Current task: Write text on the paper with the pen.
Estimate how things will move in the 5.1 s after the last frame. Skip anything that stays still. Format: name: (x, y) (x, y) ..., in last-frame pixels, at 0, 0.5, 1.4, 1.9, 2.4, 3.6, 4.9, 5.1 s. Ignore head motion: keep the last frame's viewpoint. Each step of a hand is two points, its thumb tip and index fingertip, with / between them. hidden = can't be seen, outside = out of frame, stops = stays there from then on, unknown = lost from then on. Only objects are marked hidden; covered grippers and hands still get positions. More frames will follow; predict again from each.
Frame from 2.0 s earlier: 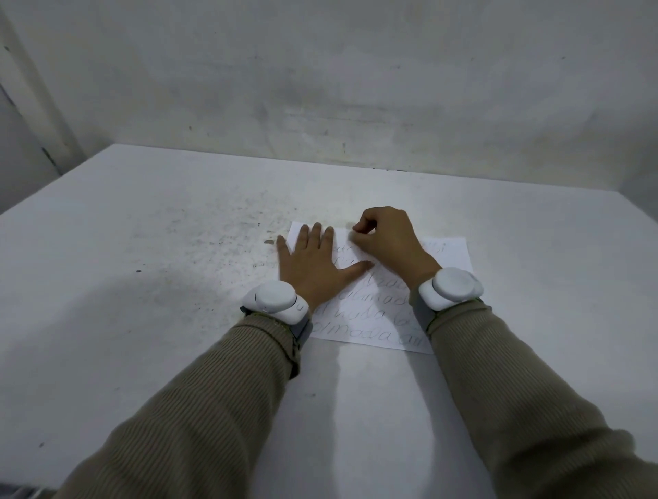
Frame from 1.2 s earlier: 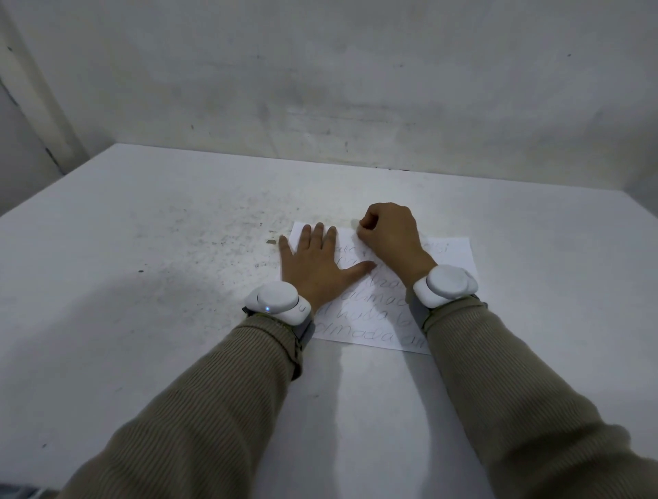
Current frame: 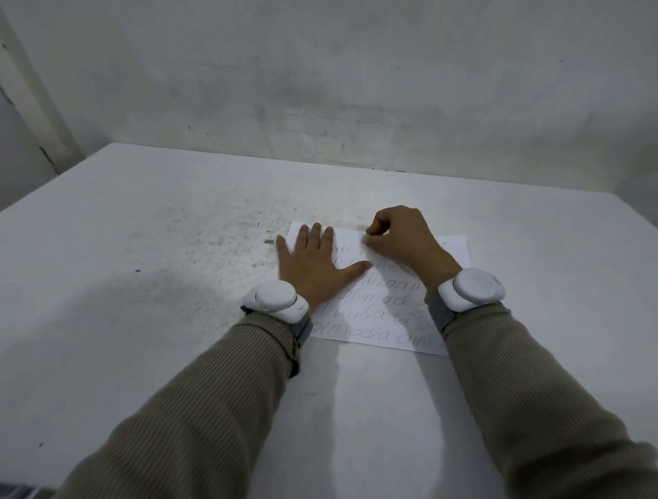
small white eraser: (366, 235) (368, 233) (389, 239) (373, 225) (368, 229) hidden hidden hidden
right hand: (369, 236)/(371, 238) (372, 236)/(372, 238) (392, 241)/(395, 246) (375, 227)/(377, 233) (372, 231)/(372, 234) (369, 231)/(375, 233) (388, 237)/(404, 238) (369, 235)/(376, 238)

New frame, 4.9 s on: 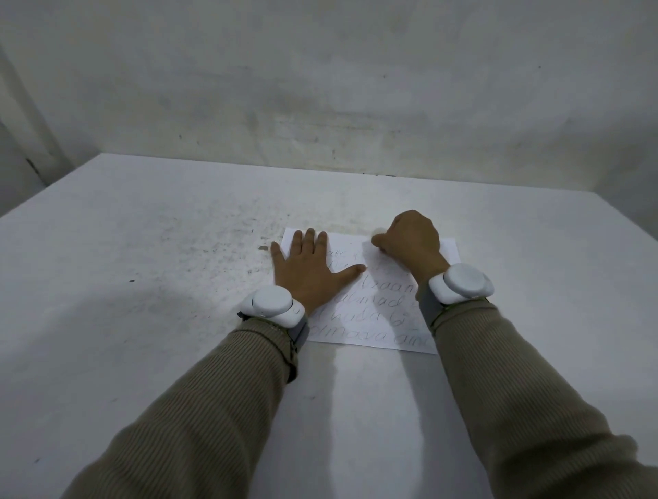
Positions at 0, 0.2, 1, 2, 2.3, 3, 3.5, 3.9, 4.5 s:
small white eraser: hidden hidden hidden (394, 242) (420, 239) (421, 244) (421, 250) (430, 241) (429, 241)
left hand: (362, 264)/(320, 229) (363, 264)/(320, 229) (361, 264)/(320, 229) (362, 264)/(321, 230) (357, 262)/(320, 230) (347, 256)/(325, 225) (421, 279)/(374, 244) (410, 270)/(370, 248) (426, 276)/(373, 235)
right hand: (381, 240)/(397, 241) (362, 239)/(369, 241) (386, 241)/(395, 245) (401, 242)/(408, 246) (421, 235)/(425, 233) (422, 246)/(423, 246) (429, 244)/(415, 245) (439, 242)/(430, 239) (436, 244)/(434, 245)

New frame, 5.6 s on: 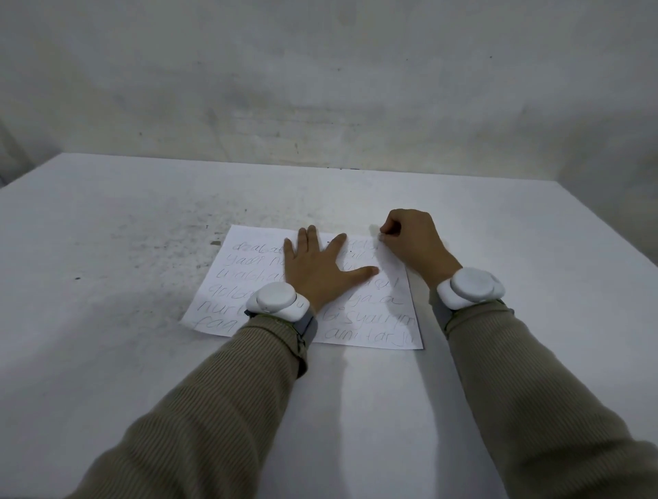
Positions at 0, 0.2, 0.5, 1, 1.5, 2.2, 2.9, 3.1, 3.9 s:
small white eraser: (380, 234) (380, 239) (376, 244) (378, 237) (372, 241) (373, 237) (367, 228) (366, 238) (372, 236)
right hand: (389, 235)/(385, 236) (386, 240)/(385, 240) (383, 245)/(382, 244) (385, 237)/(382, 237) (379, 241)/(376, 241) (380, 236)/(375, 236) (374, 230)/(374, 230) (373, 236)/(373, 238) (375, 237)/(377, 236)

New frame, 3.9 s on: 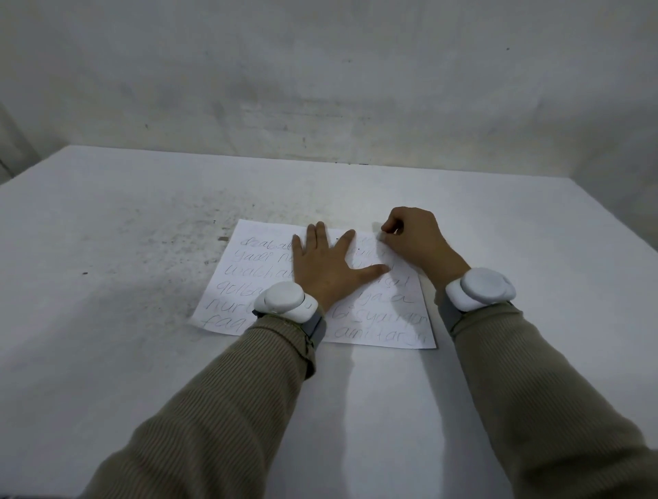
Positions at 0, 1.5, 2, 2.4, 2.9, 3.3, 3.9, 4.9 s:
small white eraser: (381, 234) (377, 232) (368, 233) (369, 235) (366, 239) (362, 238) (362, 234) (357, 231)
right hand: (385, 234)/(386, 234) (381, 233)/(380, 233) (373, 234)/(371, 234) (372, 236)/(373, 237) (372, 239)/(372, 239) (366, 237)/(367, 238) (367, 233)/(365, 236) (358, 231)/(361, 233)

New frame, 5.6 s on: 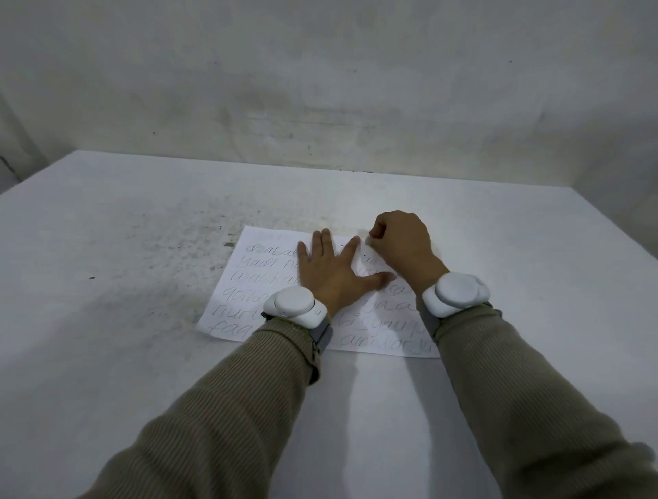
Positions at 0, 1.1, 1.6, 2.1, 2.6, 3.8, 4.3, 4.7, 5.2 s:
small white eraser: (370, 238) (382, 248) (385, 256) (392, 254) (398, 256) (393, 249) (385, 250) (380, 253) (364, 258)
left hand: (391, 274)/(355, 233) (391, 274)/(354, 233) (392, 273)/(354, 233) (392, 274)/(354, 233) (391, 274)/(354, 234) (393, 269)/(339, 219) (349, 281)/(290, 236) stops
right hand: (370, 237)/(372, 239) (386, 249)/(386, 250) (391, 257)/(391, 257) (396, 257)/(397, 258) (403, 257)/(403, 259) (393, 250)/(392, 246) (391, 253)/(387, 252) (389, 253)/(384, 254) (372, 259)/(369, 260)

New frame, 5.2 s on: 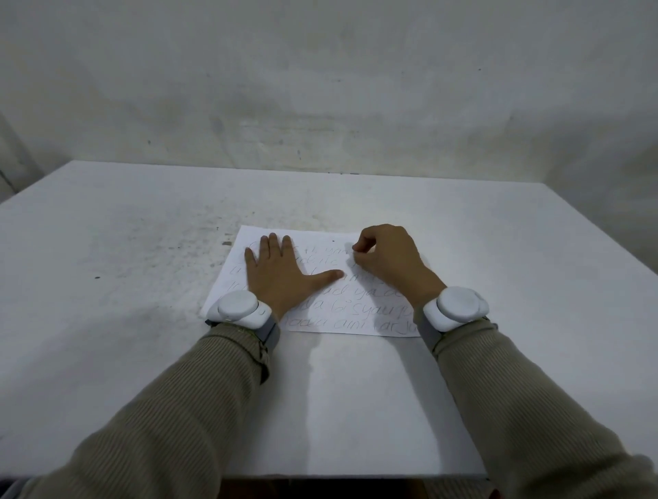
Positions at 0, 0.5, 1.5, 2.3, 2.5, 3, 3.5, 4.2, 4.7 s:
small white eraser: (354, 251) (370, 244) (366, 243) (362, 245) (368, 242) (363, 249) (371, 247) (378, 245) (366, 244)
right hand: (361, 251)/(358, 253) (376, 246)/(372, 246) (372, 242)/(372, 248) (369, 243)/(367, 248) (372, 242)/(370, 245) (369, 250)/(369, 255) (376, 248)/(375, 252) (382, 244)/(384, 251) (369, 245)/(372, 252)

